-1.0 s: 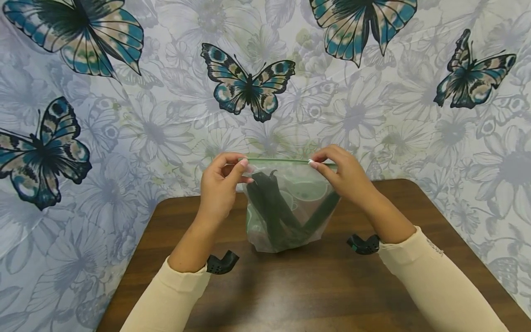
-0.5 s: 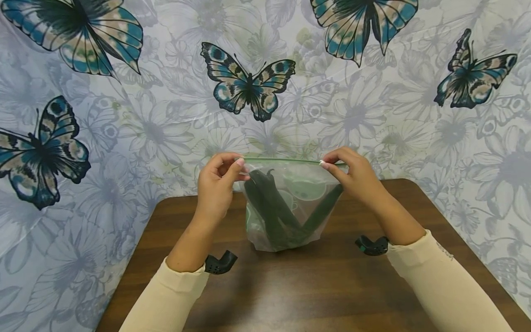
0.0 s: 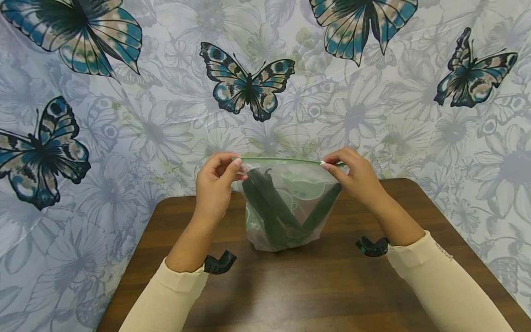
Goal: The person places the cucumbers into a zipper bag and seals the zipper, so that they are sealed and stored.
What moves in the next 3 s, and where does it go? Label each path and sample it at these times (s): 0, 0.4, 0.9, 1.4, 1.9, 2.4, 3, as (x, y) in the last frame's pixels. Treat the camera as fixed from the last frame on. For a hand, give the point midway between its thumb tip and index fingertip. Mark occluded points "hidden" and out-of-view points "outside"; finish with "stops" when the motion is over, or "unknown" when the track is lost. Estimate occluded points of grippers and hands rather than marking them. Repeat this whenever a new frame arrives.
clear zipper bag with cucumbers: (288, 204) (287, 203) (286, 204) (286, 199) (285, 167) (288, 199) (286, 220)
left hand: (235, 159) (233, 160) (229, 160) (226, 157) (226, 135) (236, 202) (244, 249)
right hand: (318, 165) (322, 165) (332, 164) (334, 152) (328, 124) (330, 189) (328, 238)

